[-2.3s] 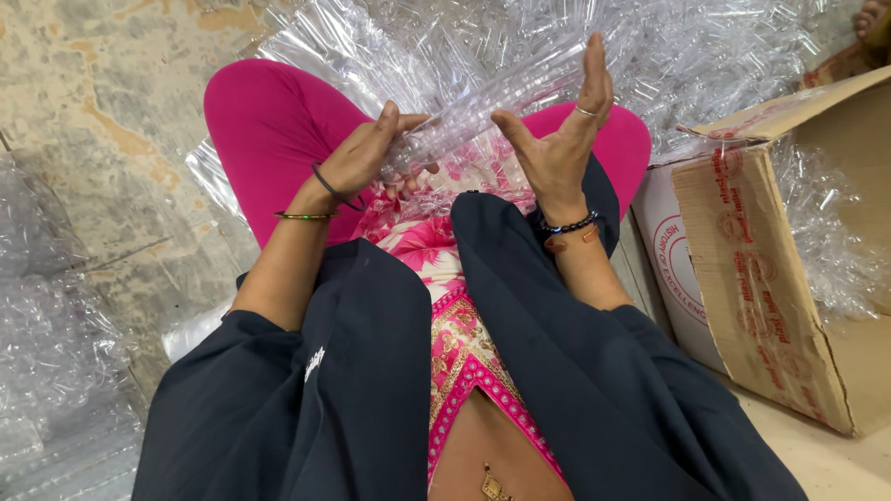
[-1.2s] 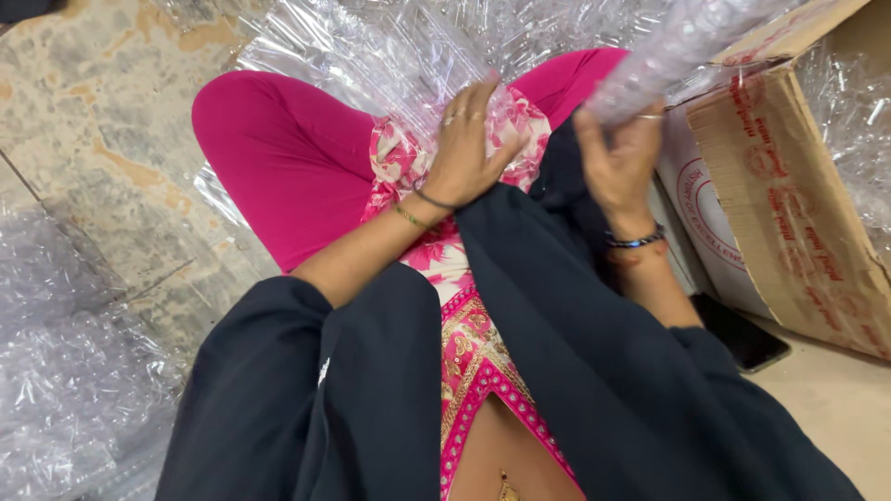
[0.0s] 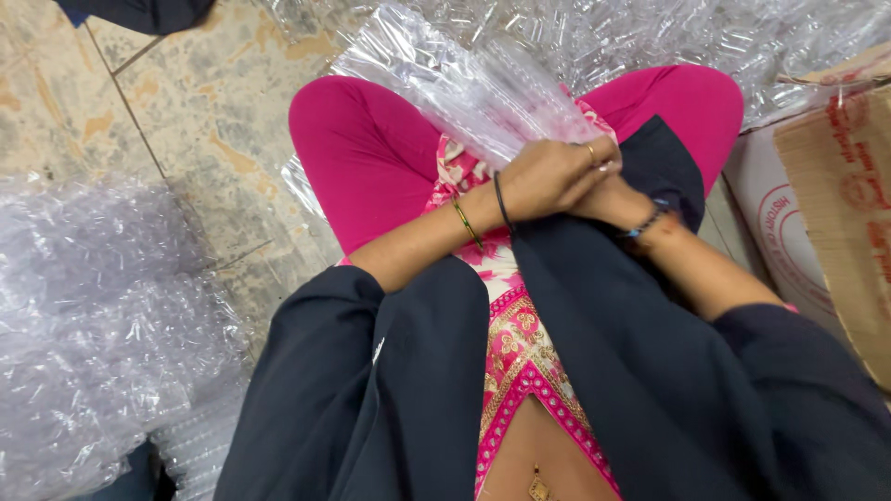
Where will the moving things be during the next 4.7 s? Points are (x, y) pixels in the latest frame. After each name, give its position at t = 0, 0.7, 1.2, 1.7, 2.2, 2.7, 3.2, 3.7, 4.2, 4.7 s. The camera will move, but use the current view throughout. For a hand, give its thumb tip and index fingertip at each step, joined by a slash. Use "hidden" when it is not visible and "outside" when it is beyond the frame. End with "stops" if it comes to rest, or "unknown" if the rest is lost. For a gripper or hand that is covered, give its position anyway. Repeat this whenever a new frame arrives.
clear plastic bag of stacked cups: (504, 109) (511, 123) (512, 13) (517, 72) (582, 177) (549, 116) (568, 176) (616, 128) (369, 117) (296, 195)
left hand: (611, 172)/(607, 162) (502, 220)/(511, 193) unknown
right hand: (541, 185)/(538, 155) (538, 200)/(552, 143) (676, 27)/(679, 31) (736, 41)/(786, 57) (738, 135)/(815, 108) (643, 96)/(650, 85) (692, 136)/(690, 184) (700, 135)/(690, 145) (693, 34)/(689, 40) (540, 18)/(547, 19)

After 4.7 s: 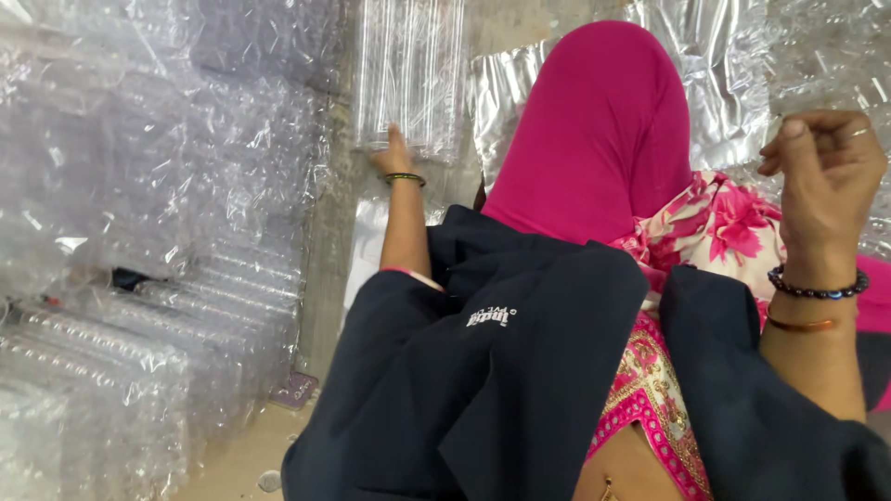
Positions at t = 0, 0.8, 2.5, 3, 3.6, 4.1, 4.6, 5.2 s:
left hand: (385, 102)/(342, 134) outside unknown
right hand: (798, 135)/(801, 139) (726, 54)/(718, 33) (750, 97)/(771, 65) (787, 113)/(810, 86) outside (843, 54)/(864, 55) outside (878, 317)/outside

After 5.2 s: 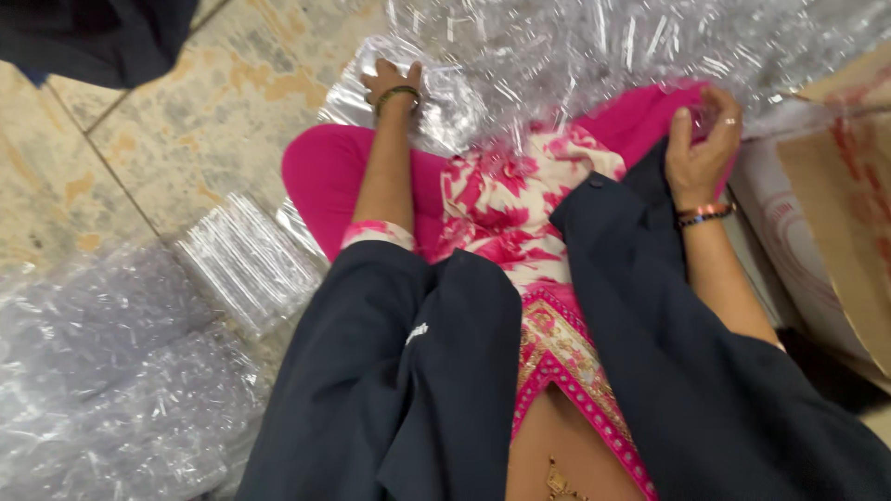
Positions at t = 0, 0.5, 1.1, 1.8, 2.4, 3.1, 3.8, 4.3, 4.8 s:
short stack of clear plastic cups: hidden hidden hidden hidden hidden (529, 166) (488, 139) (449, 98) (472, 129)
small clear plastic cup: hidden hidden (589, 167) (559, 157) hidden hidden hidden hidden hidden
left hand: (423, 60)/(390, 64) (475, 40)/(465, 27) (569, 154)/(559, 135) (399, 191)/(388, 190) (452, 58)/(480, 47) (537, 168)/(532, 110) (467, 122)/(453, 89) (435, 95)/(427, 58) (443, 113)/(457, 83)
right hand: (683, 107)/(710, 85) (716, 101)/(713, 76) (596, 164)/(603, 146) (556, 152)/(560, 143) (632, 13)/(650, 10) (559, 137)/(549, 131) (500, 180)/(510, 135) (598, 166)/(599, 121) unknown

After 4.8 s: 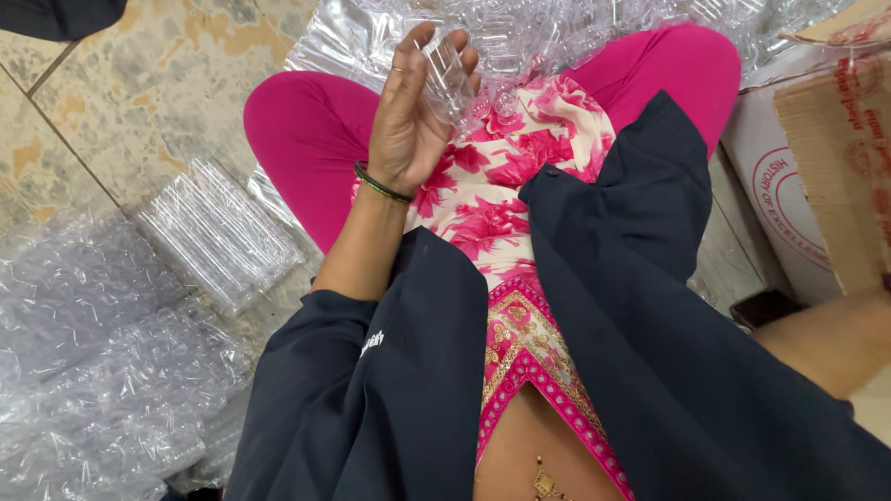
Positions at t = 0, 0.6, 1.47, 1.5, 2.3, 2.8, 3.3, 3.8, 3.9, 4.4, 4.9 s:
short stack of clear plastic cups: (445, 79) (479, 83) (439, 125) (444, 127) (489, 146) (497, 160) (434, 147) (479, 149) (473, 150) (473, 169) (481, 155)
small clear plastic cup: hidden hidden hidden hidden hidden hidden hidden (529, 122) (533, 97) (529, 98) hidden
left hand: (412, 59)/(428, 26) (485, 84)/(470, 64) (421, 81)/(423, 67) (432, 85)/(432, 69) (509, 135)/(507, 101) (516, 181)/(515, 113) (431, 92)/(428, 86) (505, 113)/(504, 94) (497, 104)/(494, 79) (497, 119)/(500, 110) (503, 146)/(491, 95)

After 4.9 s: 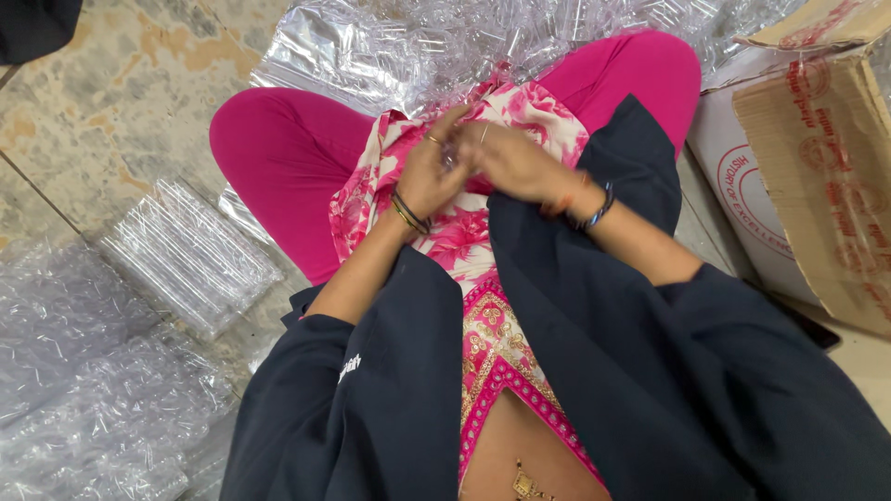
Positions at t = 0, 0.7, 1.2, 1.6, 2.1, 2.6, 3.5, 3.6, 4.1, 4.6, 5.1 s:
short stack of clear plastic cups: (451, 160) (455, 159) (453, 168) (454, 162) (479, 161) (480, 178) (464, 188) stops
small clear plastic cup: hidden hidden hidden hidden hidden hidden (488, 72) (506, 76) (478, 79) (469, 79) (460, 79)
left hand: (472, 151)/(457, 101) (480, 115)/(463, 74) (475, 120)/(449, 78) (465, 113)/(443, 71) (493, 180)/(490, 102) (515, 172)/(512, 135) (503, 97)/(493, 30) (499, 103)/(498, 38) (462, 82)/(473, 42) (426, 65)/(425, 10) (458, 88)/(463, 50)
right hand: (469, 142)/(468, 127) (533, 109)/(530, 100) (504, 124)/(514, 90) (488, 138)/(511, 94) (487, 135)/(506, 87) outside (508, 82)/(521, 52) (507, 99)/(539, 26) (505, 111)/(509, 61) (541, 43)/(528, 12) (457, 117)/(463, 62)

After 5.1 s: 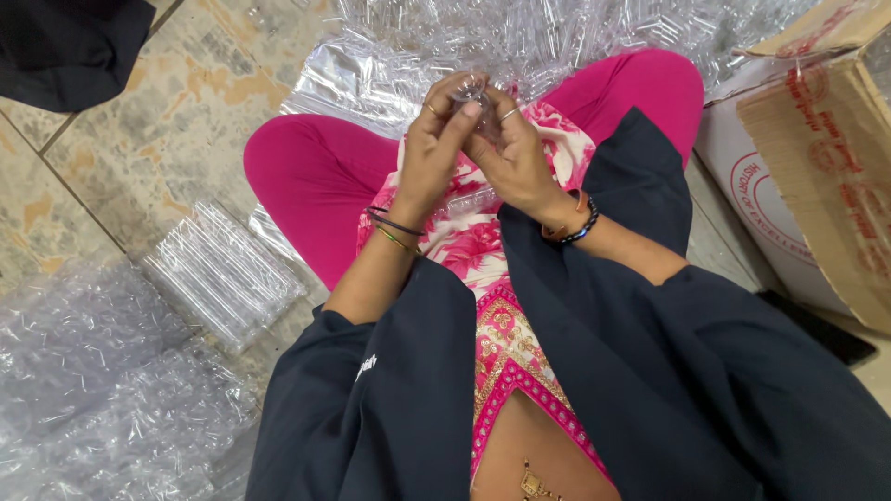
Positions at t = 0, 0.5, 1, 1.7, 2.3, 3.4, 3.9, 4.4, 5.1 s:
short stack of clear plastic cups: (471, 203) (471, 203) (482, 194) (508, 196) (498, 193) (488, 195) (506, 172) (503, 185) (503, 185)
small clear plastic cup: (471, 97) (481, 117) hidden hidden hidden hidden hidden hidden hidden
left hand: (469, 105)/(473, 72) (456, 101)/(466, 101) (509, 181)/(494, 151) (499, 222)/(505, 179) (492, 110)/(509, 107) (521, 194)/(535, 165) (527, 193)/(527, 143) (484, 152)/(483, 136) (523, 156)/(510, 109)
right hand: (469, 132)/(473, 82) (511, 116)/(469, 114) (562, 94)/(554, 62) (511, 139)/(528, 103) (519, 136)/(527, 96) (582, 123)/(589, 98) (530, 169)/(527, 134) (500, 94)/(495, 66) (550, 99)/(540, 93)

